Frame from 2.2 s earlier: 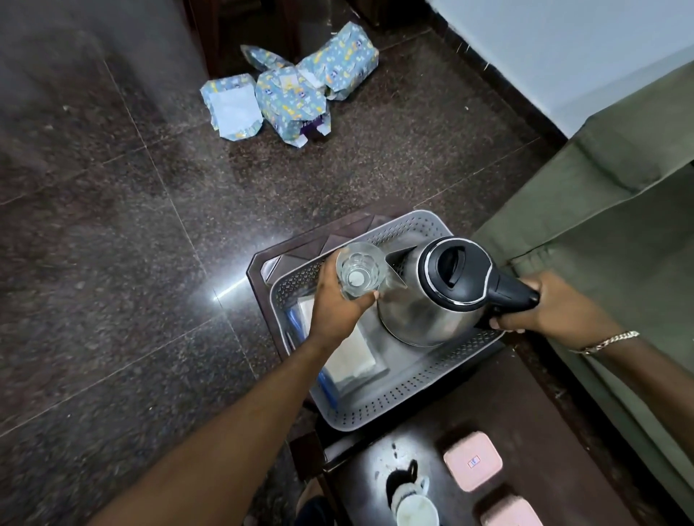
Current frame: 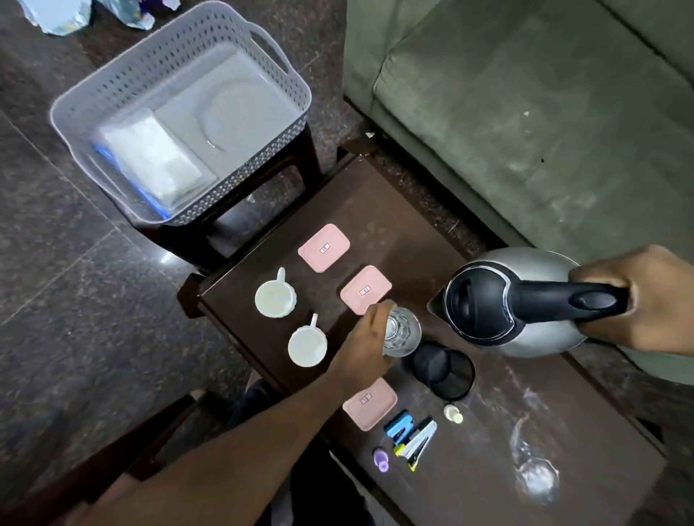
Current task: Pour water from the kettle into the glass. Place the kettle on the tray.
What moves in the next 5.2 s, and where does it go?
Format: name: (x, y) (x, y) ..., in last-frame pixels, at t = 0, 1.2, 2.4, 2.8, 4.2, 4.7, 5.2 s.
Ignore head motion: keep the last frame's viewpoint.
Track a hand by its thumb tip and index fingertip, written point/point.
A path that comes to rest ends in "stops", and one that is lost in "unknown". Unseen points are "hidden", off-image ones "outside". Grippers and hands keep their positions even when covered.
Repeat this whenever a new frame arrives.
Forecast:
steel electric kettle: (512, 303) (490, 334) (492, 346) (492, 350) (530, 366) (524, 339) (430, 230)
left hand: (389, 357)/(391, 305) (399, 358)/(393, 307) (395, 360)/(393, 308) (395, 361)/(393, 308) (438, 397)/(398, 317) (485, 410)/(451, 300) (400, 311)/(357, 196)
right hand: (601, 329)/(598, 315) (484, 359)/(541, 342) (476, 362)/(514, 338) (475, 363)/(507, 336) (577, 399)/(623, 400) unknown

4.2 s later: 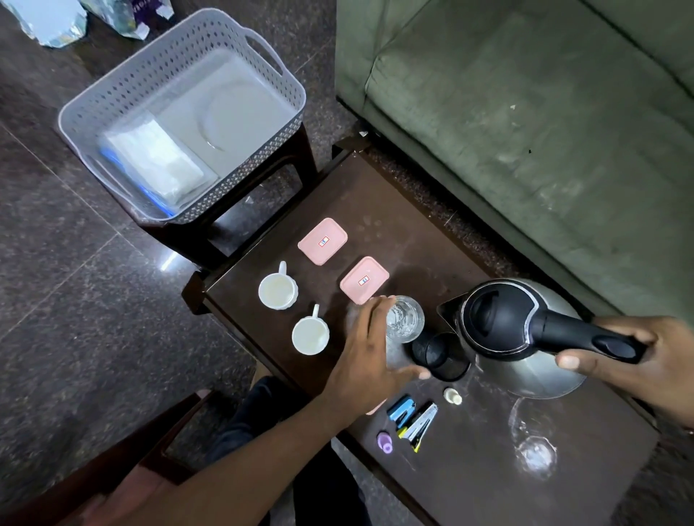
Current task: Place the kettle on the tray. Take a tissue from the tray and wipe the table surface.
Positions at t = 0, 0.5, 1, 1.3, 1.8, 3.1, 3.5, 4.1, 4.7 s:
steel electric kettle: (518, 334) (512, 310) (421, 210) (341, 130) (214, 36) (216, 51) (208, 52) (202, 53) (202, 53)
clear zip bag with blue seal: (154, 165) (154, 165) (154, 165) (154, 165) (154, 165) (154, 165) (154, 165) (154, 165) (139, 146)
white folded tissues: (157, 162) (157, 162) (157, 162) (157, 162) (157, 162) (157, 162) (157, 162) (157, 162) (140, 144)
left hand: (435, 371)/(396, 300) (478, 377)/(444, 278) (395, 288)/(353, 183) (317, 205)/(271, 113) (215, 104)/(172, 30) (190, 108)/(165, 47) (177, 112)/(161, 53) (173, 146)/(159, 82) (140, 136)/(128, 120)

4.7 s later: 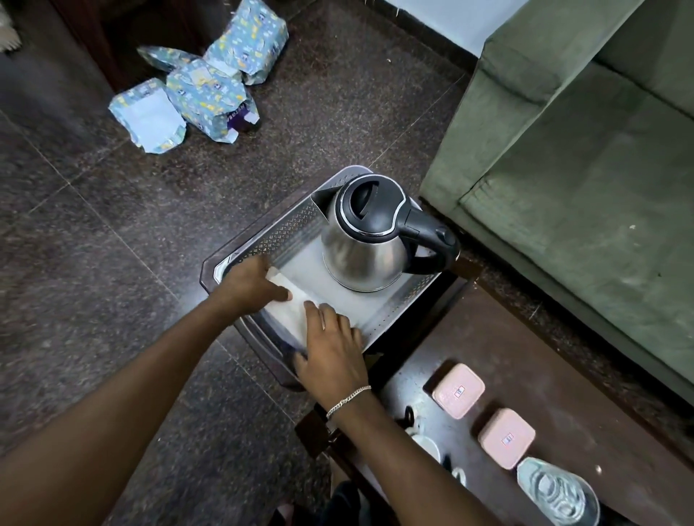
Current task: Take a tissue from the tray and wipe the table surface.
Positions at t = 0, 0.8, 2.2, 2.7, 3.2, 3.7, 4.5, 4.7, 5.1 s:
clear zip bag with blue seal: (291, 311) (467, 383) outside (670, 473) (637, 464) (617, 466) outside outside outside
white folded tissues: (292, 308) (471, 367) outside outside outside outside outside outside outside
left hand: (289, 297)/(277, 281) (471, 381)/(447, 393) outside (663, 467)/(649, 426) (591, 445)/(615, 412) (584, 444)/(604, 412) outside outside outside
right hand: (296, 354)/(308, 305) (470, 394)/(471, 381) outside outside outside outside outside outside outside

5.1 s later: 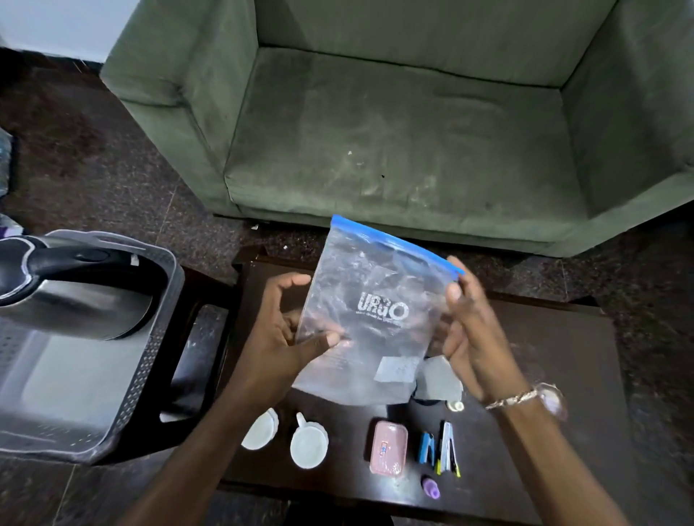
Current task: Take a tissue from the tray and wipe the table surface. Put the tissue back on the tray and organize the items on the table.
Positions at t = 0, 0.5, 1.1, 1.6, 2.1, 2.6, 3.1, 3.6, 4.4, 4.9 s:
clear zip bag with blue seal: (372, 314) (366, 324) (369, 351) (359, 359) (259, 367) (62, 399) (82, 389) (72, 379) (76, 391) (76, 391)
left hand: (336, 338)/(309, 285) (335, 337)/(336, 320) (326, 328)/(322, 332) (314, 322)/(322, 321) (208, 357)/(211, 342) outside/(4, 376) (50, 390)/(44, 371) (66, 407)/(68, 383) (259, 461)/(257, 397) (260, 441)/(257, 407)
right hand: (444, 291)/(445, 258) (399, 348)/(405, 310) (415, 343)/(411, 342) (380, 367)/(400, 372) (305, 355)/(298, 340) (99, 405)/(103, 380) (95, 404)/(112, 395) (71, 415)/(75, 399) (276, 452)/(277, 420) (315, 472)/(283, 434)

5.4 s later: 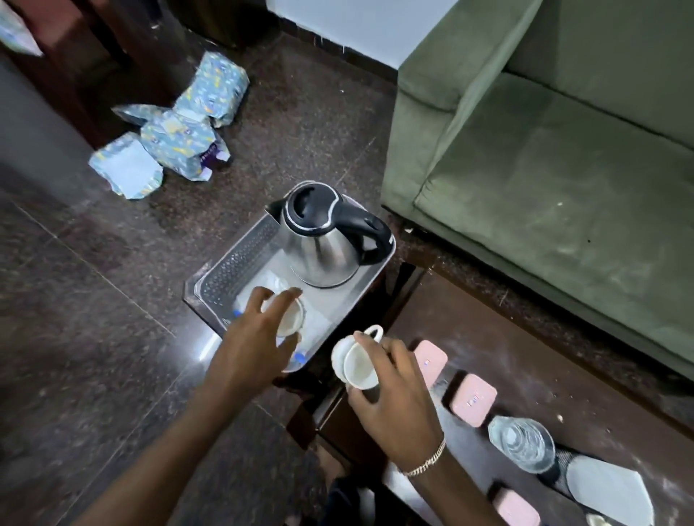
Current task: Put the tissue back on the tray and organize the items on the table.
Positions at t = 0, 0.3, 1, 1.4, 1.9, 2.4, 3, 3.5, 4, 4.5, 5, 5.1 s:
small white cup: (284, 314) (260, 267) (269, 247) stops
small white cup: (357, 361) (321, 305) (325, 298) stops
small pink lidded box: (428, 361) (428, 361) (428, 361) (428, 361) (428, 361) (428, 361) (427, 360) (392, 353) (269, 299) (262, 288) (261, 294) (262, 296)
small pink lidded box: (473, 399) (473, 399) (473, 399) (473, 399) (473, 399) (473, 399) (464, 396) (437, 374) (307, 338) (276, 314) stops
left hand: (297, 338)/(299, 290) (269, 291)/(273, 250) (262, 265)/(276, 233) (263, 263)/(277, 232) (265, 269)/(271, 224) (377, 331)/(367, 319) (439, 388)/(414, 343) (401, 384)/(379, 334) (276, 326)/(256, 284) (256, 312)/(246, 274) (250, 310)/(243, 280) (245, 303)/(240, 285)
right hand: (353, 386)/(359, 333) (312, 322)/(325, 279) (313, 318)/(335, 286) (314, 311)/(334, 284) (310, 315)/(334, 279) (421, 389)/(436, 373) (462, 417)/(478, 367) (436, 403)/(453, 347) (299, 368)/(313, 315) (266, 339)/(287, 310) stops

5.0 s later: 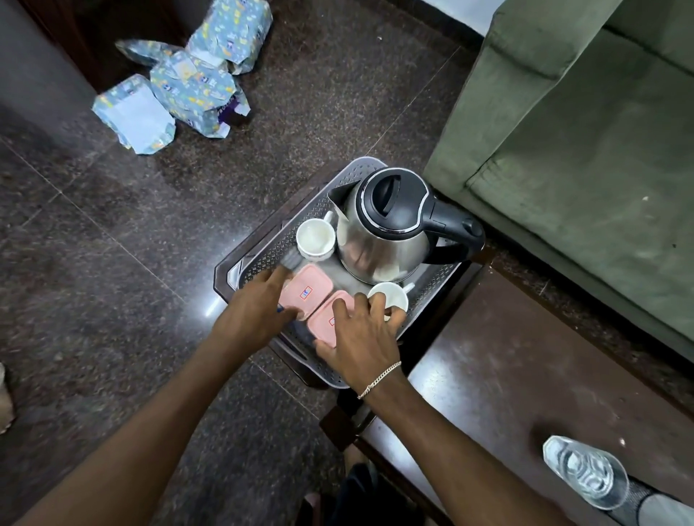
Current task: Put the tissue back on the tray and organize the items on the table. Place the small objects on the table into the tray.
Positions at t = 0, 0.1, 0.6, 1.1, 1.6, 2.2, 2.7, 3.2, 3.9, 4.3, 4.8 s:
small pink lidded box: (306, 291) (306, 292) (303, 297) (288, 283) (280, 278) stops
small pink lidded box: (330, 319) (329, 319) (325, 321) (310, 309) (307, 304) stops
small pink lidded box: outside outside outside outside outside outside outside outside (435, 384) (351, 343) (353, 342)
white and yellow stapler: outside outside outside outside outside outside outside outside outside (451, 409) (395, 346)
left hand: (298, 313)/(289, 276) (292, 304)/(286, 282) (275, 298)/(278, 293) (256, 291)/(263, 286) (261, 283)/(256, 278) (441, 406)/(437, 380) outside/(577, 516) outside/(588, 522) (420, 416)/(449, 344) (342, 378)/(365, 312) (327, 368)/(363, 315)
right hand: (319, 344)/(344, 317) (320, 345)/(344, 319) (319, 349)/(341, 323) (302, 336)/(326, 311) (296, 334)/(322, 304) (473, 453)/(490, 441) outside outside (523, 524)/outside (447, 404)/(458, 412) (390, 336)/(403, 347)

